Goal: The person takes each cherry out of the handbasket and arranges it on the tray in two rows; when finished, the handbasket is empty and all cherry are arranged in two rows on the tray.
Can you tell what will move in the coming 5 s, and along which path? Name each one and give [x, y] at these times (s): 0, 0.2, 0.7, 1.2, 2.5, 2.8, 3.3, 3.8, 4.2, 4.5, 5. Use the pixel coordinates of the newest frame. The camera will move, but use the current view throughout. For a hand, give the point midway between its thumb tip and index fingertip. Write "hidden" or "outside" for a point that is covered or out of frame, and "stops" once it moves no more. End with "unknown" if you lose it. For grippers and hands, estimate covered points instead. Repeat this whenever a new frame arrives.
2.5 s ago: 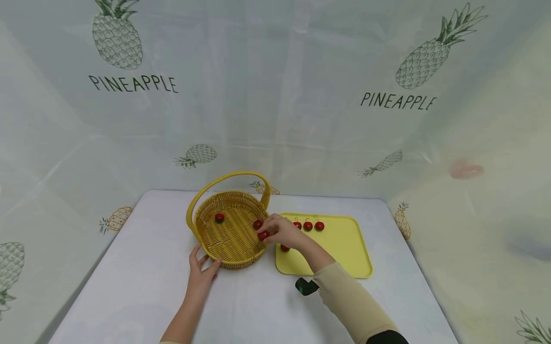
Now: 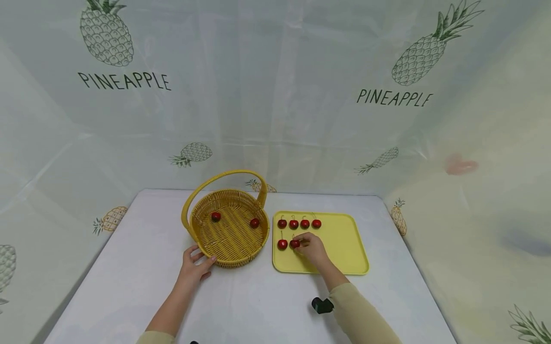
right hand: [296, 248] [296, 248] [296, 248] [296, 248] [251, 229] [240, 226] [225, 223] [218, 221] [215, 223] stops

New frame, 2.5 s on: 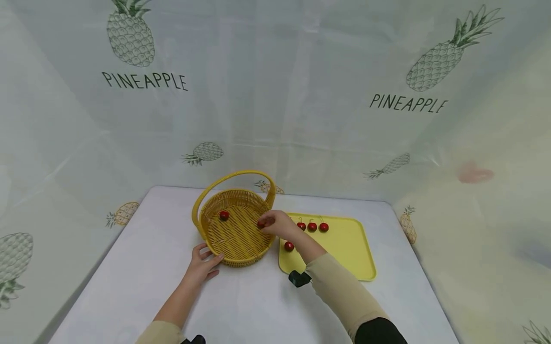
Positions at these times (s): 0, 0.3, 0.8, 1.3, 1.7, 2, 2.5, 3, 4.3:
red cherry: [224, 215] [224, 215] [224, 215] [224, 215] [225, 215] [225, 216] [225, 216] [227, 219] [253, 222]
right hand: [258, 229] [248, 226] [233, 222] [227, 220] [223, 221] [221, 220] [220, 222] [223, 225] [249, 227]

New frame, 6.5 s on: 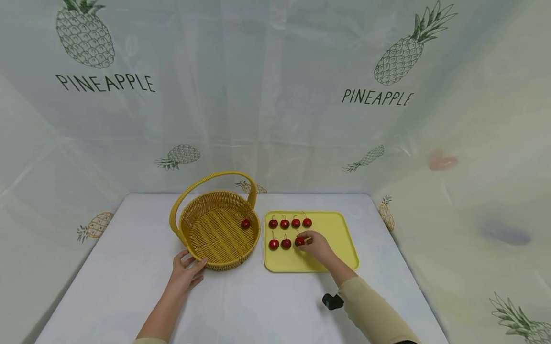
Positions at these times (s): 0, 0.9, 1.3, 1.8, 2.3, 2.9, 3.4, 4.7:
right hand: [299, 246] [298, 247] [298, 247] [298, 247] [298, 247] [296, 247] [295, 240] [243, 223]

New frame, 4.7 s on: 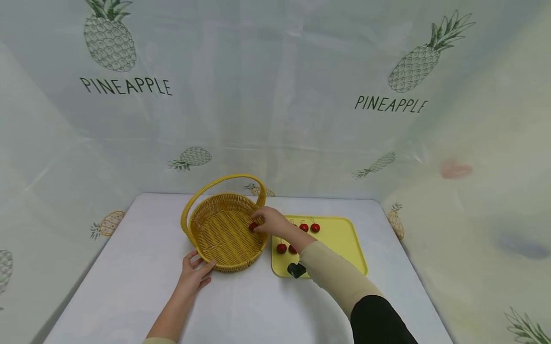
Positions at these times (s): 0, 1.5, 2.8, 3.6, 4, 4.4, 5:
red cherry: [253, 226] [251, 229] [254, 232] [285, 239] [299, 244] [314, 244] [321, 247]
right hand: [252, 226] [252, 236] [252, 238] [283, 245] [299, 249] [314, 249] [321, 252]

